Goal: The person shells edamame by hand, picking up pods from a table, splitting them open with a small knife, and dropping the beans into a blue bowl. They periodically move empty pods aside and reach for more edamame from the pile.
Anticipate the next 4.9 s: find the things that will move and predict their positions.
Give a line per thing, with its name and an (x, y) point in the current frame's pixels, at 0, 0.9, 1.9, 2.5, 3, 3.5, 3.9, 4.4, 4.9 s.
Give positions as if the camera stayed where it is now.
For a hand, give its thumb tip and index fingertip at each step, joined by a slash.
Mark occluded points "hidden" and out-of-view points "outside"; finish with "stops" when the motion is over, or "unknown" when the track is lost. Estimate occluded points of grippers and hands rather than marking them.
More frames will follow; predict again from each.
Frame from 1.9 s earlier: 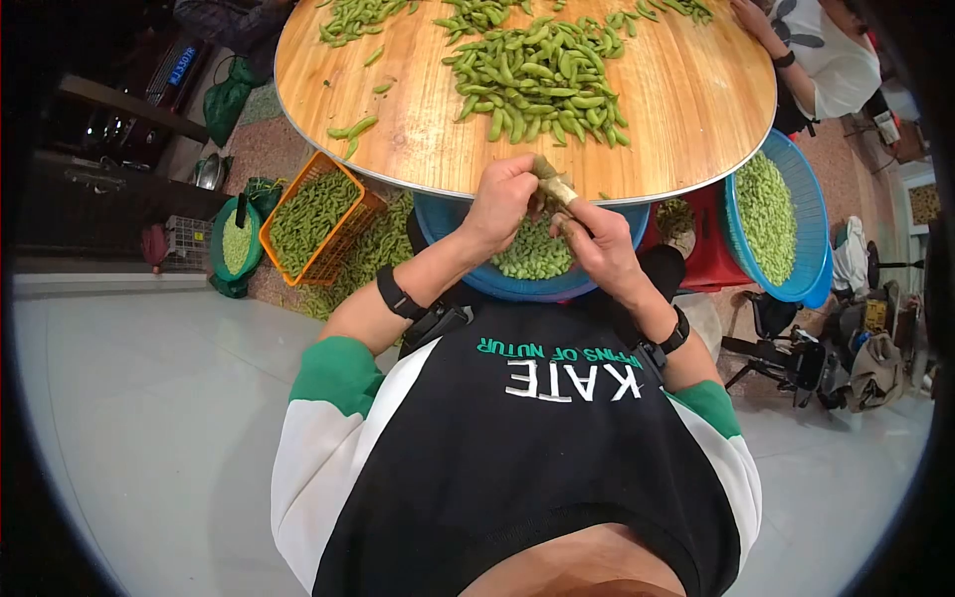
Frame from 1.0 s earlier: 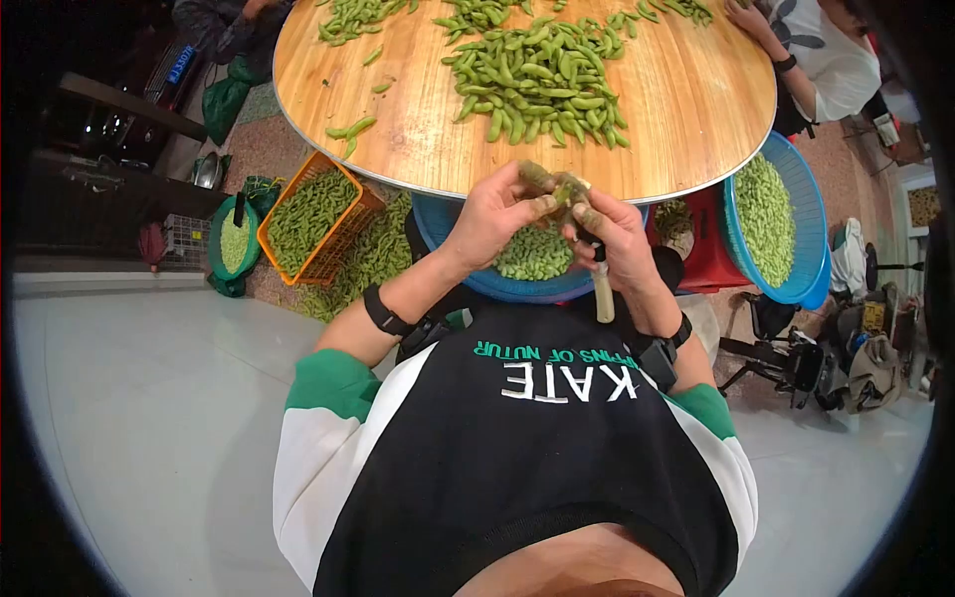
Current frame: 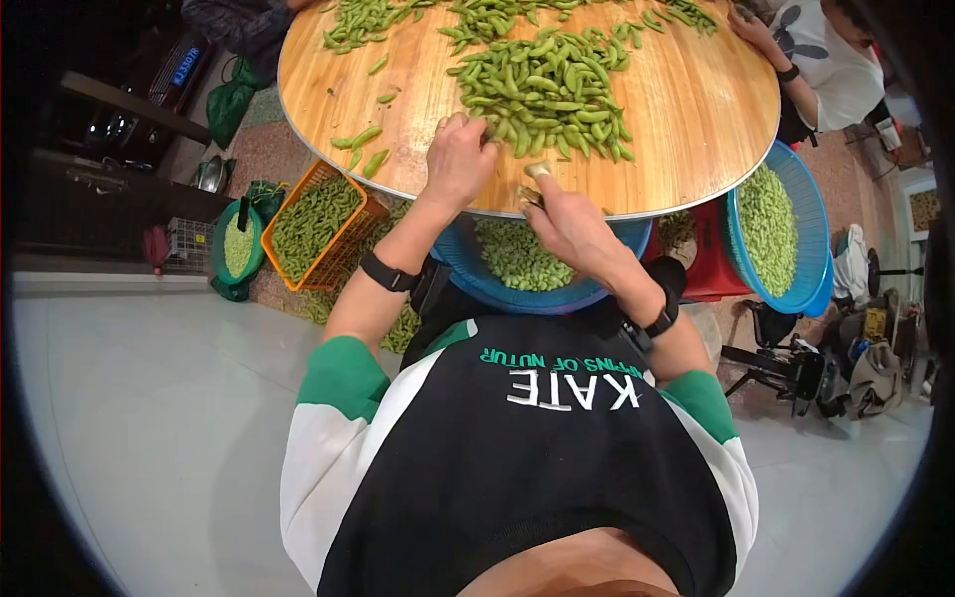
small knife with cream handle: (594, 272) (581, 272) (594, 290) (603, 288) (611, 306) (620, 296) (591, 290) (589, 282) (582, 273)
green edamame pod: (489, 131) (546, 184) (559, 195) (562, 202) (564, 233) (580, 224) (464, 188) (388, 149) (388, 149)
green edamame pod: hidden hidden hidden hidden hidden hidden hidden (476, 125) (543, 178)
left hand: (492, 143)/(484, 136) (537, 195)/(535, 192) (550, 204)/(544, 212) (558, 191)/(556, 209) (561, 226)/(575, 217) (546, 242)/(559, 225) (467, 194)/(468, 185) (462, 134)/(457, 131) (529, 184)/(534, 181)
right hand: (529, 203)/(532, 185) (565, 206)/(544, 200) (584, 213)/(560, 197) (583, 220)/(569, 217) (569, 243)/(560, 235) (603, 239)/(586, 215) (572, 230)/(552, 207) (571, 221)/(552, 203) (568, 199)/(550, 191)

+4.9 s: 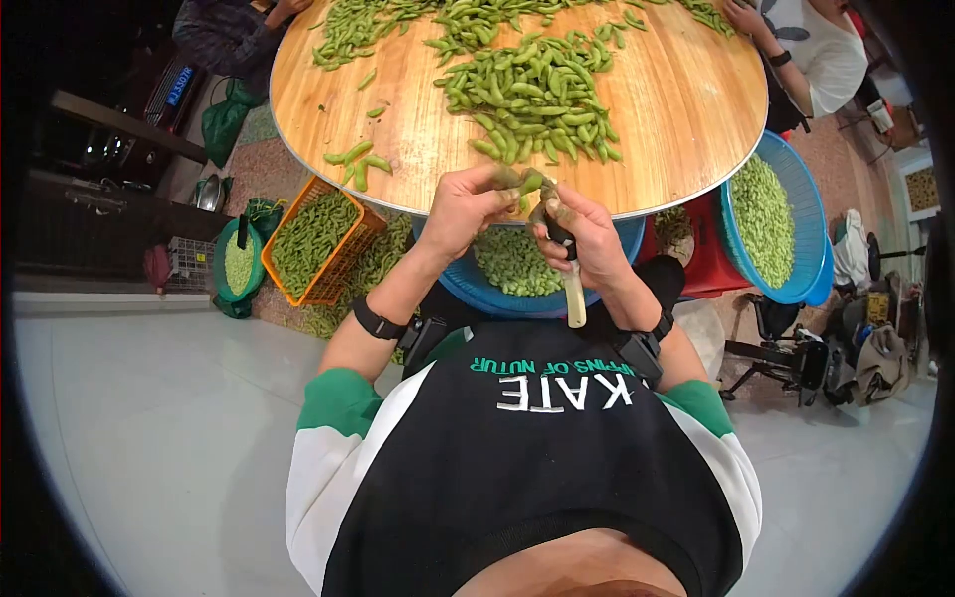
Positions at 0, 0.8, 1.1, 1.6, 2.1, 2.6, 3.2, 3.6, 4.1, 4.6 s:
small knife with cream handle: (573, 275) (586, 279) (588, 279) (592, 290) (589, 299) (590, 298) (595, 300) (597, 301) (583, 288) (576, 286)
green edamame pod: (530, 184) (546, 217) (555, 209) (548, 230) (545, 224) (546, 229) (538, 238) (404, 173) stops
green edamame pod: hidden hidden hidden hidden (519, 195) (519, 195) (519, 195) (521, 197) (534, 202) (540, 204)
left hand: (516, 190)/(521, 187) (526, 205)/(536, 204) (539, 210)/(536, 211) (532, 227)/(540, 216) (539, 230)/(543, 230) (533, 228)/(541, 228) (527, 239)/(523, 242) (511, 206)/(509, 196) (528, 208)/(524, 192) (532, 217)/(536, 200)
right hand: (555, 203)/(537, 196) (566, 224)/(544, 219) (569, 223)/(552, 211) (560, 237)/(548, 231) (567, 238)/(543, 232) (566, 243)/(545, 232) (554, 252)/(555, 229) (559, 253)/(550, 240) (565, 226)/(545, 208) (558, 225)/(536, 207)

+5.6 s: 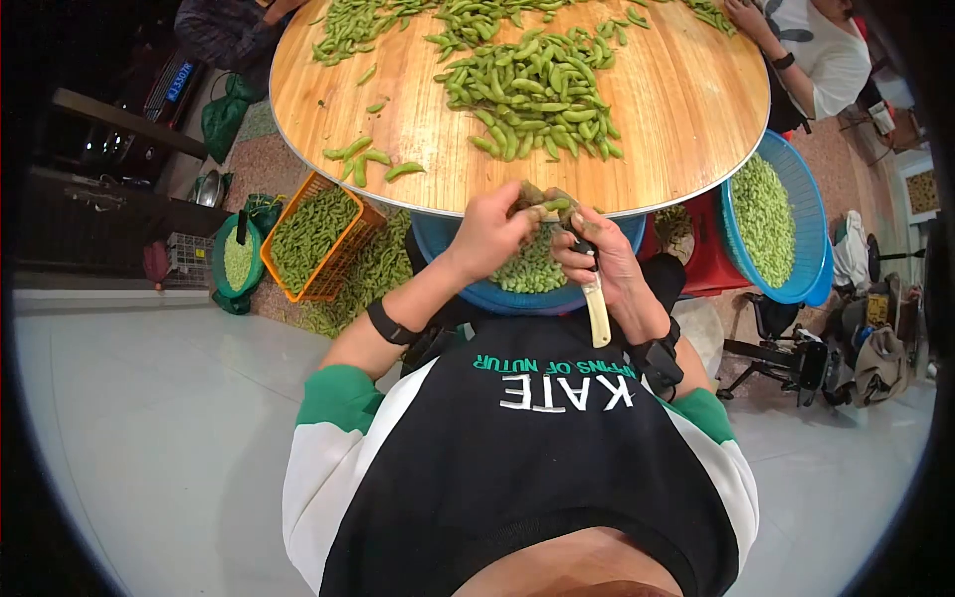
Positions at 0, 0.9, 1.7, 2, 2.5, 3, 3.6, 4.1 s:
small knife with cream handle: (592, 288) hidden (598, 273) (577, 265) (582, 268) (581, 275) (585, 281) (585, 284)
green edamame pod: (551, 206) (545, 227) hidden hidden hidden hidden hidden hidden
green edamame pod: (483, 145) (483, 145) (483, 141) (533, 176) (546, 173) (546, 183) stops
left hand: (540, 211)/(540, 209) (539, 228)/(533, 229) (471, 146)/(473, 134) (513, 190)/(510, 182) (524, 198)/(528, 187) (530, 197)/(537, 195) (532, 193)/(539, 193) (534, 198)/(544, 191)
right hand: (581, 218)/(559, 207) (560, 223)/(562, 202) (576, 219)/(554, 199) (558, 197)/(539, 187) (571, 192)/(546, 177) (563, 203)/(535, 182) (573, 205)/(548, 197) (570, 209)/(546, 198)

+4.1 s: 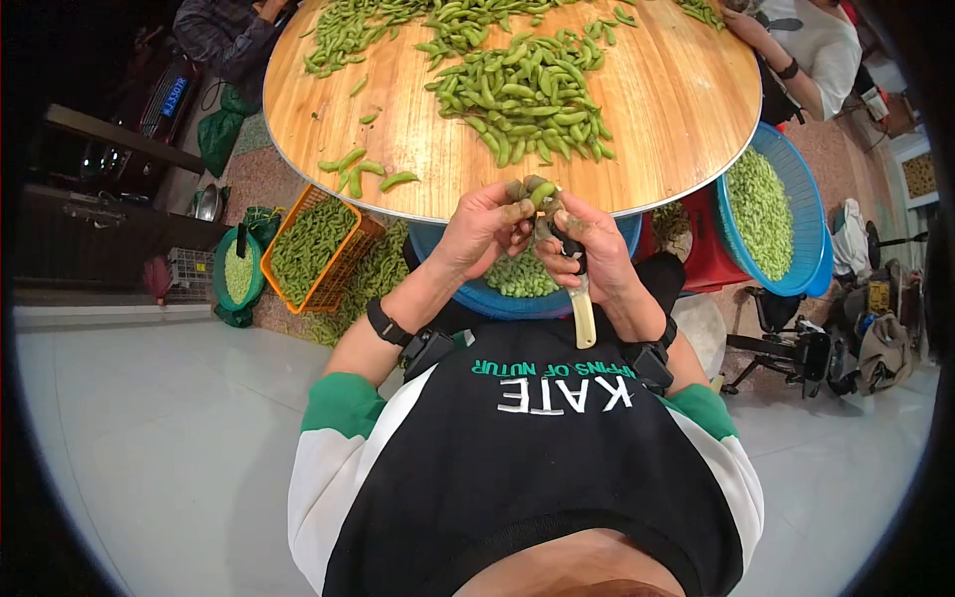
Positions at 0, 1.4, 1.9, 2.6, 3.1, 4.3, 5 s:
green edamame pod: (542, 193) (541, 202) (546, 216) (532, 228) (536, 223) (515, 228) (432, 209)
left hand: (527, 203)/(537, 196) (526, 210)/(523, 220) (535, 229)/(536, 222) (519, 239)/(511, 235) (521, 230)/(525, 232) (510, 244)/(502, 241) (441, 170)/(443, 158)
right hand: (563, 213)/(538, 202) (566, 214)/(542, 196) (557, 222)/(561, 200) (546, 237)/(544, 214) (554, 235)/(549, 222) (527, 233)/(539, 222) (539, 250)/(540, 235)

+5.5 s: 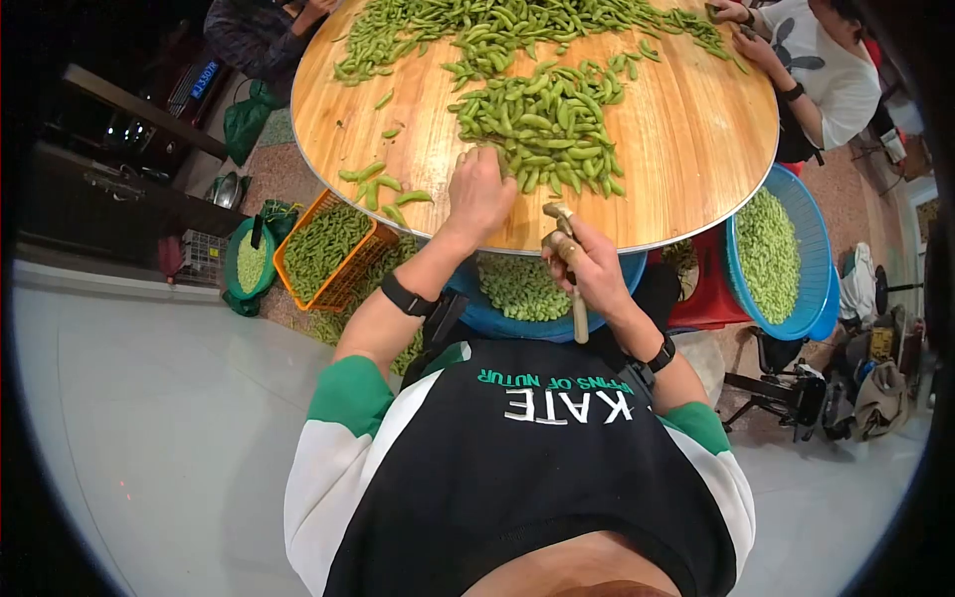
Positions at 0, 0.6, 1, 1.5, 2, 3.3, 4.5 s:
green edamame pod: (504, 161) (541, 202) (542, 208) (546, 214) (559, 223) (549, 261) hidden
left hand: (504, 175)/(494, 163) (528, 218)/(536, 217) (525, 215)/(537, 213) (528, 228)/(532, 215) (544, 228)/(548, 249) (529, 287)/(524, 283) (530, 163)/(530, 157)
right hand: (556, 241)/(543, 215) (556, 224)/(535, 213) (558, 223)/(542, 220) (568, 228)/(555, 224) (569, 244)/(556, 237) (561, 256)/(561, 238) (585, 241)/(574, 216)

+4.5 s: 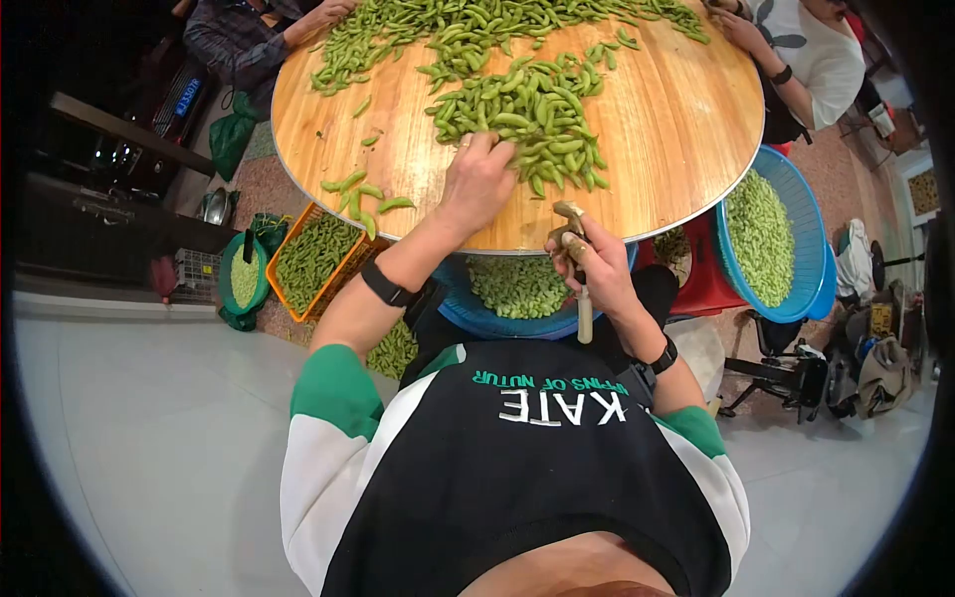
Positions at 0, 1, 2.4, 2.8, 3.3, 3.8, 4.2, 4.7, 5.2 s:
small knife with cream handle: (583, 296) (576, 295) (577, 305) (597, 321) (590, 312) (580, 311) (571, 301) (571, 305) (586, 312)
green edamame pod: (504, 146) (543, 209) (540, 230) (536, 235) (549, 239) (381, 176) stops
green edamame pod: hidden hidden hidden hidden hidden (472, 157) (533, 207) (536, 213) (527, 222)
left hand: (509, 162)/(509, 156) (533, 219)/(545, 204) (542, 216)/(549, 218) (544, 231)/(558, 221) (534, 244)/(536, 232) (489, 187)/(479, 176) (517, 214)/(520, 209) (528, 225)/(530, 220) (511, 227)/(523, 213)
right hand: (569, 238)/(557, 213) (560, 229)/(547, 223) (561, 239)/(543, 237) (554, 254)/(542, 247) (565, 254)/(546, 231) (555, 248)/(538, 231) (551, 239)/(535, 227) (553, 247)/(534, 225) (572, 241)/(561, 240)

